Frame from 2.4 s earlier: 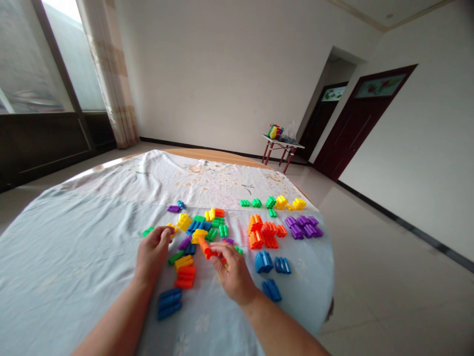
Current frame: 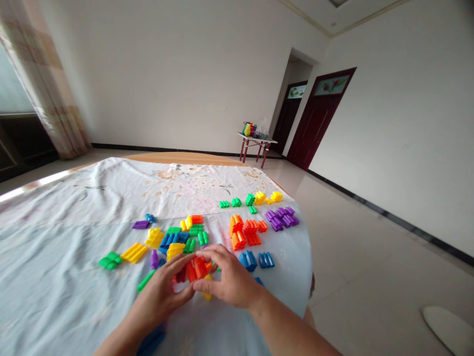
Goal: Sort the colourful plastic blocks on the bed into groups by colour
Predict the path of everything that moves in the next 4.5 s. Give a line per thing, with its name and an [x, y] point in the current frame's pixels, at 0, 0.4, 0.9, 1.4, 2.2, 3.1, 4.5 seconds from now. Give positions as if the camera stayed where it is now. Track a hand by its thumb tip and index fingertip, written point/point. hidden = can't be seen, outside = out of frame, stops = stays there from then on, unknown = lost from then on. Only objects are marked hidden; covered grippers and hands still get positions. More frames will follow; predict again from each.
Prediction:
orange three-tube block: [197, 268] [201, 273] [248, 234] [242, 234] [238, 236] stops
left hand: [196, 280]/[199, 254] [209, 283]/[208, 250] [162, 264]/[159, 259] [140, 260]/[138, 266] [127, 269]/[129, 268] [130, 267]/[137, 265] [134, 267]/[139, 267]
right hand: [196, 287]/[196, 256] [209, 285]/[204, 268] [250, 239]/[244, 230] [247, 239]/[239, 231] [185, 303]/[180, 297] [206, 277]/[196, 268] [203, 299]/[199, 278]

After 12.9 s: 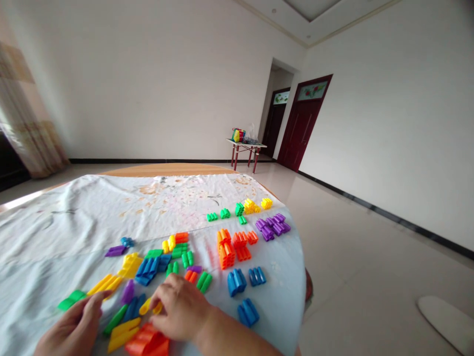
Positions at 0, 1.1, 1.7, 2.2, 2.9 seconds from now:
yellow three-tube block: [151, 306] [164, 300] [157, 296] [214, 258] [229, 248]
right hand: [148, 321]/[151, 307] [160, 313]/[160, 290] [154, 310]/[154, 280] [216, 270]/[212, 247] [234, 253]/[226, 243]

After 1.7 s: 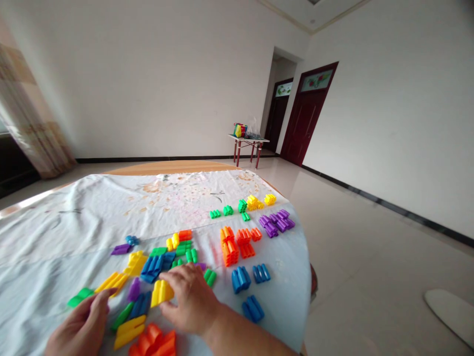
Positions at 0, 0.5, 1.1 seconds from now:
yellow three-tube block: [162, 293] [218, 256] [232, 245]
right hand: [160, 308]/[158, 278] [220, 269]/[215, 246] [237, 251]/[230, 240]

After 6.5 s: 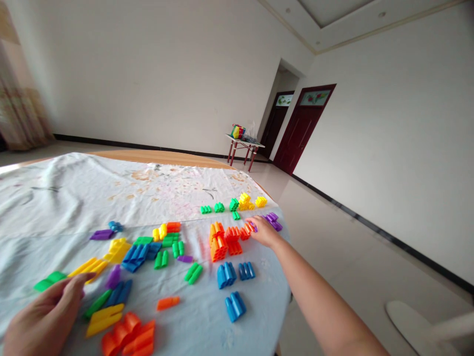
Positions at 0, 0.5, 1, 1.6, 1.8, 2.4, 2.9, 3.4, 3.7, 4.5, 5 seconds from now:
orange three-tube block: [141, 341] [141, 341] [141, 341] [141, 341] [140, 349] [148, 327] [146, 336] [196, 265] [229, 241] [232, 246] [234, 249]
orange three-tube block: [121, 334] [121, 334] [121, 334] [121, 334] [121, 334] [121, 334] [121, 334] [121, 334] [121, 334] [121, 334] [128, 313]
right hand: [254, 232]/[244, 221] [251, 233]/[242, 224] [251, 225]/[239, 218] [158, 335]/[153, 305] outside/[130, 328] outside/[142, 308] outside/[134, 326] [201, 275]/[194, 258] [229, 247]/[222, 238] [210, 264]/[202, 255] [141, 316]/[126, 302]

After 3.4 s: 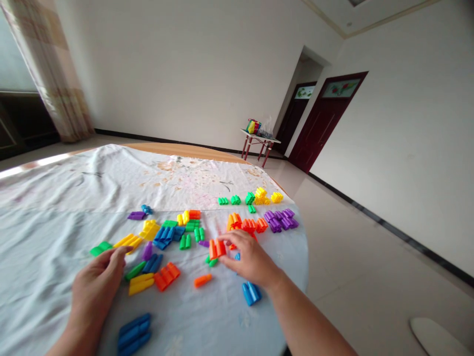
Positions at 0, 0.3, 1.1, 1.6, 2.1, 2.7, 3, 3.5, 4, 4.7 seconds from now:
orange three-tube block: [217, 248] [247, 231] [249, 236] stops
orange three-tube block: [167, 276] [167, 276] [167, 276] [162, 281] [167, 280] [198, 249] [255, 232] [255, 233] [251, 236] [251, 236]
right hand: [222, 258]/[216, 242] [246, 237]/[240, 227] [230, 249]/[223, 240] [170, 285]/[158, 273] [167, 289]/[163, 273] [202, 260]/[198, 242] [259, 240]/[255, 226] [259, 242]/[253, 231] [219, 264]/[212, 257] [144, 288]/[141, 284]

